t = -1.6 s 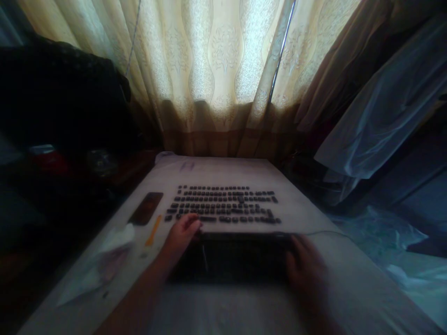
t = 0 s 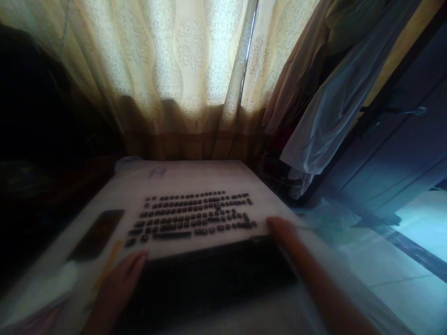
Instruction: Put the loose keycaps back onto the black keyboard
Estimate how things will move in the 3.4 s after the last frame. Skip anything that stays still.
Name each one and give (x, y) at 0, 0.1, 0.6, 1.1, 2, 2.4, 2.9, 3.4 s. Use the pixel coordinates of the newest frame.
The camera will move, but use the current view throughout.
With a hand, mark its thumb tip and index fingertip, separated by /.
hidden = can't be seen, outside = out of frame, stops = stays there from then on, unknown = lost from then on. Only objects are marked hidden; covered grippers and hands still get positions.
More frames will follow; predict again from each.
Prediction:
left hand: (142, 257)/(147, 255) (142, 258)/(146, 256) (142, 261)/(145, 257) (142, 260)/(147, 255) (154, 280)/(159, 271) (176, 292)/(184, 289) (132, 289)/(135, 291) (77, 296)/(82, 301)
right hand: (267, 227)/(268, 224) (265, 228)/(267, 221) (275, 227)/(271, 223) (269, 237)/(266, 232) (201, 323)/outside (181, 290)/(173, 300) (169, 300)/(158, 303) (187, 295)/(174, 296)

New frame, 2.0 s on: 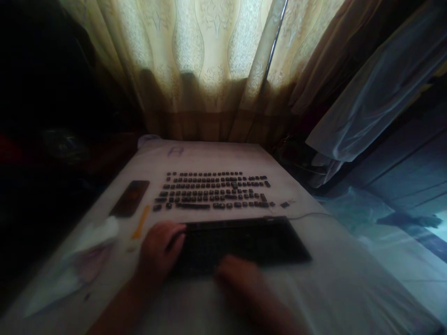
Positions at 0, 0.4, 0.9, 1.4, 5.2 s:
left hand: (180, 235)/(183, 230) (200, 246)/(205, 246) (161, 241)/(163, 243) (118, 240)/(122, 245) (155, 225)/(161, 220)
right hand: (220, 274)/(218, 283) (205, 245)/(198, 252) (194, 251)/(185, 252) (209, 250)/(198, 249) (297, 226)/(294, 232)

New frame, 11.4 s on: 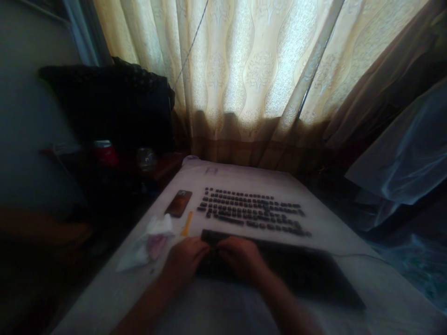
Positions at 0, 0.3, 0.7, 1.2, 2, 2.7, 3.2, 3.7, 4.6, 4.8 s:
black keyboard: (269, 265) (269, 265) (269, 265) (269, 265) (264, 260) (260, 255) (259, 252) (266, 252) stops
small black brush head: (213, 248) (179, 219) (180, 229) stops
left hand: (205, 249)/(207, 253) (169, 226)/(171, 226) (172, 237)/(169, 235) (186, 240)/(190, 242) (195, 275)/(201, 237) (203, 265)/(204, 233) (203, 268)/(205, 235) (208, 246)/(208, 248) (210, 257)/(214, 252) (210, 257)/(214, 253)
right hand: (224, 250)/(216, 247) (242, 241)/(234, 234) (244, 246)/(235, 242) (217, 238)/(211, 228) (286, 237)/(282, 233) (318, 243)/(313, 242) (306, 241)/(303, 239) (228, 255)/(224, 249) (220, 254)/(218, 253) (219, 256)/(216, 255)

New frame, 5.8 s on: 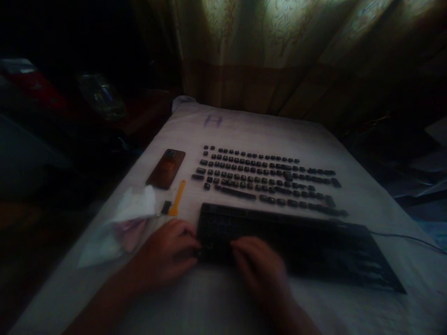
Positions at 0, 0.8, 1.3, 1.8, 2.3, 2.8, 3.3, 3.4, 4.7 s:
right hand: (240, 250)/(228, 248) (234, 255)/(223, 253) (229, 260)/(217, 256) (215, 265)/(203, 258) (210, 264)/(200, 255) stops

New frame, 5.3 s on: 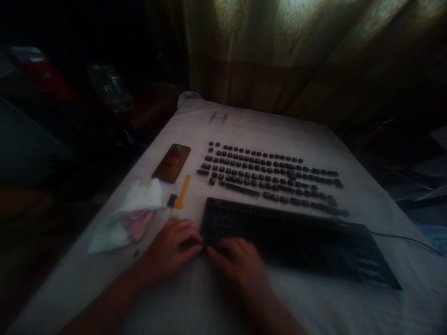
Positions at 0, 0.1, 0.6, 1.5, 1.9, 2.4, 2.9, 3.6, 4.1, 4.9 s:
small black keycap: (212, 181) (212, 181) (212, 181) (212, 181) (212, 181) (212, 181) (212, 181) (210, 180) (207, 180) (219, 236)
left hand: (200, 243)/(200, 245) (199, 244)/(199, 245) (199, 242)/(200, 244) (201, 249)/(203, 241) (199, 249)/(202, 242) (199, 249)/(201, 242) (197, 246)/(200, 239) (207, 184)/(210, 177) (211, 182)/(207, 179) (212, 235)/(216, 230)
right hand: (219, 253)/(207, 248) (219, 252)/(208, 249) (218, 253)/(208, 249) (220, 253)/(208, 248) (220, 254)/(210, 246) (212, 250)/(205, 243) (233, 250)/(221, 244) (256, 242)/(242, 234) (256, 243)/(240, 234) (240, 248)/(230, 237)

